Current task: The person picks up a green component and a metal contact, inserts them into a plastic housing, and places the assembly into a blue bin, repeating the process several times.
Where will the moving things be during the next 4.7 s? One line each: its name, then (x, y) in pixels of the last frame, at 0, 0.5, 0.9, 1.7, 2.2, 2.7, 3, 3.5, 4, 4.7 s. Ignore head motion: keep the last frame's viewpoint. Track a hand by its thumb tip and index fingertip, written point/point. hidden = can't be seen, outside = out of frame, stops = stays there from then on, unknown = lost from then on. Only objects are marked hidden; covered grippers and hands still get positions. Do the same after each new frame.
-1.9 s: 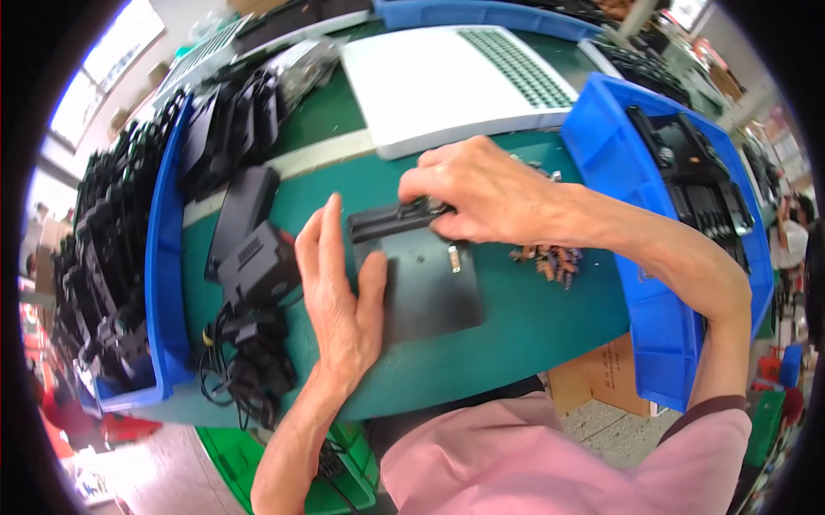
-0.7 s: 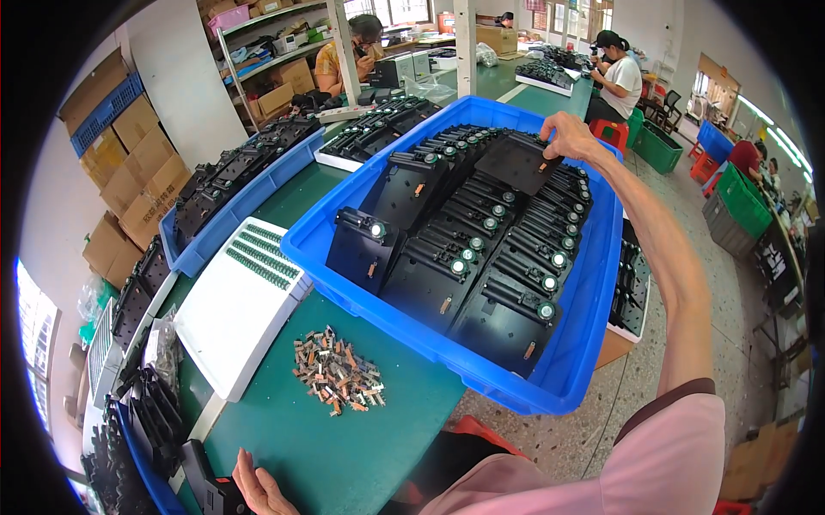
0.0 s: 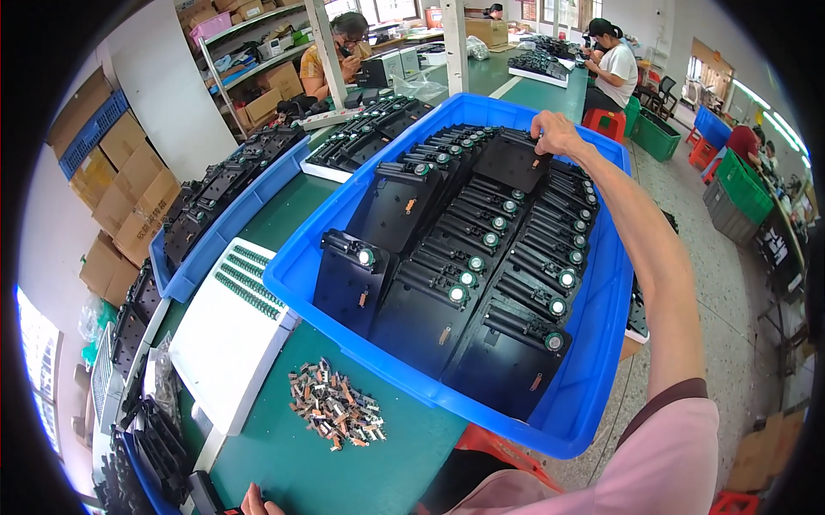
black plastic housing: hidden hidden hidden hidden hidden hidden hidden (170, 431) (173, 418) (189, 408)
left hand: (269, 502)/(254, 487) (270, 502)/(255, 487) (271, 503)/(260, 487) (276, 497)/(264, 485) (278, 495)/(266, 482) (296, 492)/(278, 479) (300, 492)/(281, 479) (303, 487)/(282, 475) (301, 485)/(281, 475) (284, 494)/(253, 479)
right hand: (540, 152)/(536, 136) (537, 151)/(532, 137) (524, 139)/(520, 123) (552, 137)/(557, 127) (544, 144)/(545, 128) (295, 422)/(272, 404) (230, 414)/(221, 403) (190, 445)/(193, 436) (187, 417)/(189, 418) (211, 385)/(218, 385)

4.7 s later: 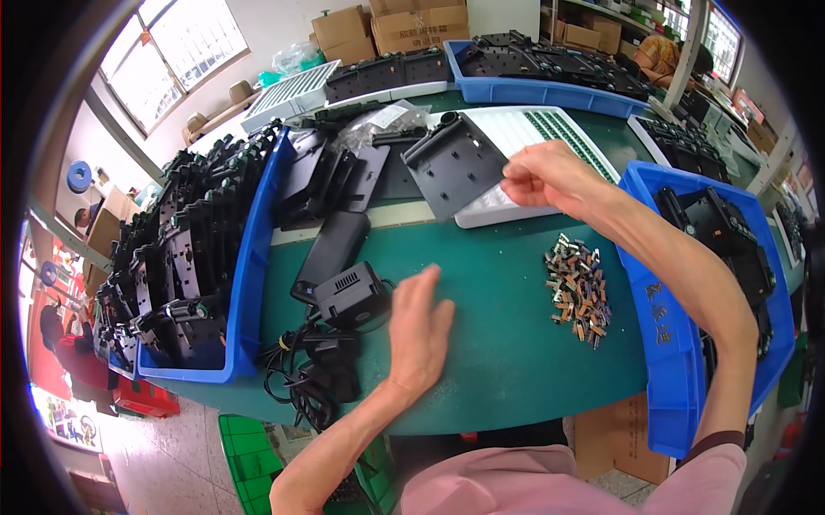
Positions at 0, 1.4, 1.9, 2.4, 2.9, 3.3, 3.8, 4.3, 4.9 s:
black plastic housing: (454, 165) (483, 340) (472, 344) (475, 342) stops
round green component: hidden hidden hidden hidden (578, 184) (515, 253) (482, 285) stops
left hand: (443, 309)/(432, 272) (451, 320)/(462, 288) (437, 319)/(448, 290) (438, 316)/(448, 287) (441, 319)/(452, 289) (447, 317)/(456, 285) (455, 315)/(464, 285) (457, 317)/(464, 286) unknown
right hand: (505, 173)/(508, 179) (587, 184)/(582, 182) (576, 189)/(561, 184) (583, 192)/(572, 185) (589, 184)/(579, 176) (525, 261)/(512, 252) (489, 295)/(483, 281) (490, 298)/(493, 279) (492, 281)/(485, 266)

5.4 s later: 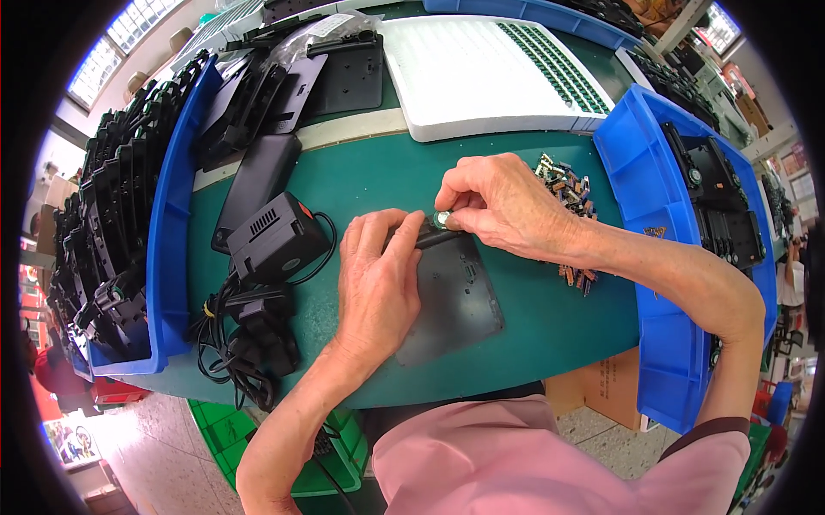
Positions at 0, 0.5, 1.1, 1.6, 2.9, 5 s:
copper metal contact: hidden hidden (526, 250) (506, 246) (479, 259) (467, 280)
right hand: (458, 217)/(453, 209) (519, 226)/(510, 211) (543, 243)/(547, 236) (521, 257)/(497, 242) (484, 257)/(482, 258) (484, 280)/(479, 274)

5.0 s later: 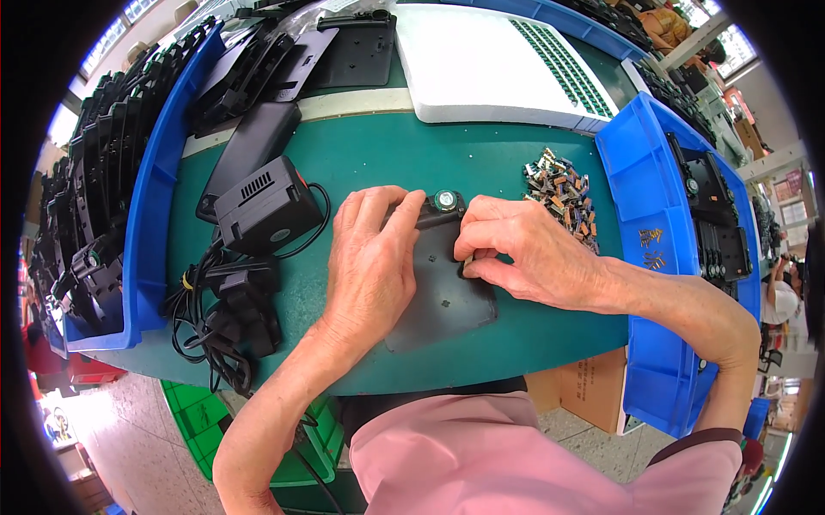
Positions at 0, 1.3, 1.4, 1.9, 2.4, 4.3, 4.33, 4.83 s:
black plastic housing: hidden (434, 273) (436, 274) (437, 284) (450, 230) (681, 167) stops
round green component: hidden (439, 197) (442, 199) (448, 213) hidden hidden hidden hidden
copper metal contact: (463, 267) (462, 253) (465, 258) (466, 272) (491, 227) (694, 184) (695, 185) (689, 189)
right hand: (480, 268)/(476, 261) (479, 227)/(472, 203) (479, 216)/(469, 184) (461, 241)/(445, 205) (502, 186)/(503, 166) (712, 192)/(718, 187) (712, 192)/(718, 187) (709, 196)/(714, 193)

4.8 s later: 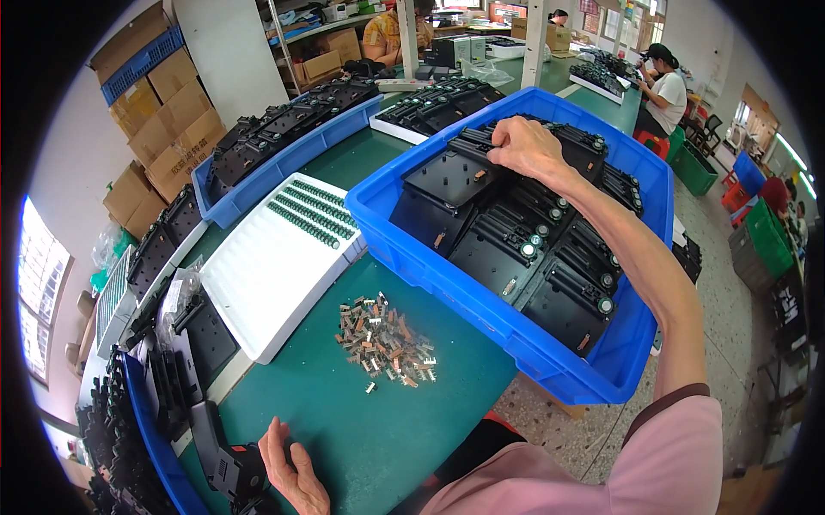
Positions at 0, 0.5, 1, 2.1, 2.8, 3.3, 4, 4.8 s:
black plastic housing: (184, 364) (184, 364) (189, 364) (308, 423) (324, 432) (335, 438) stops
left hand: (295, 442)/(274, 420) (316, 442)/(295, 418) (336, 432)/(313, 412) (284, 445)/(273, 433) unknown
right hand: (496, 158)/(500, 148) (341, 264)/(333, 248) (204, 378)/(212, 373) (371, 401)/(366, 401) (299, 230)/(296, 231) (348, 231)/(337, 231) (354, 225)/(341, 227) (306, 272)/(296, 269)

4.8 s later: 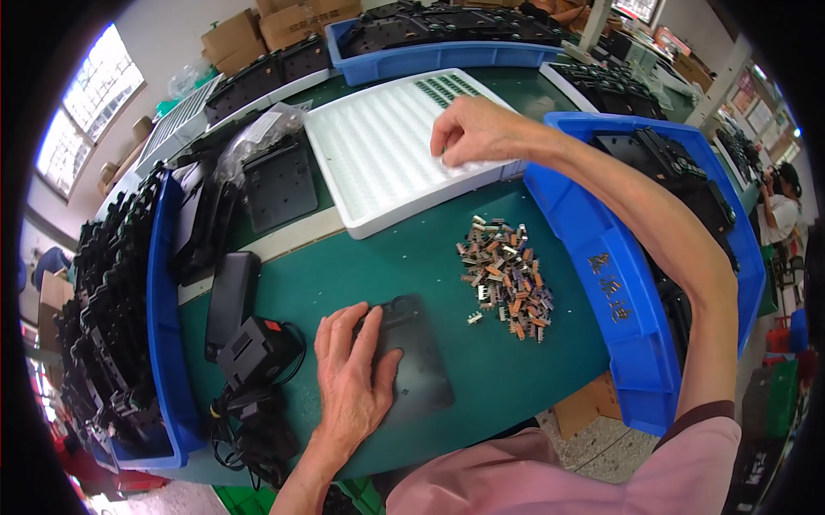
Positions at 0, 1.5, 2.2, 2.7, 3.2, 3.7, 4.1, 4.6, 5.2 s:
round green component: (441, 157) (408, 301) (406, 304) (410, 301) (409, 302) (407, 304) (404, 300) stops
copper metal contact: (474, 318) (474, 318) (474, 318) (474, 318) (474, 318) (474, 318) (474, 318) (461, 324) (444, 331)
right hand: (456, 164)/(440, 156) (420, 313)/(420, 291) (425, 305)/(423, 299) (420, 309)/(422, 294) (420, 306)/(416, 291) (426, 302)/(410, 296) (439, 293)/(426, 287) (482, 313)/(476, 306) (469, 332)/(456, 329)

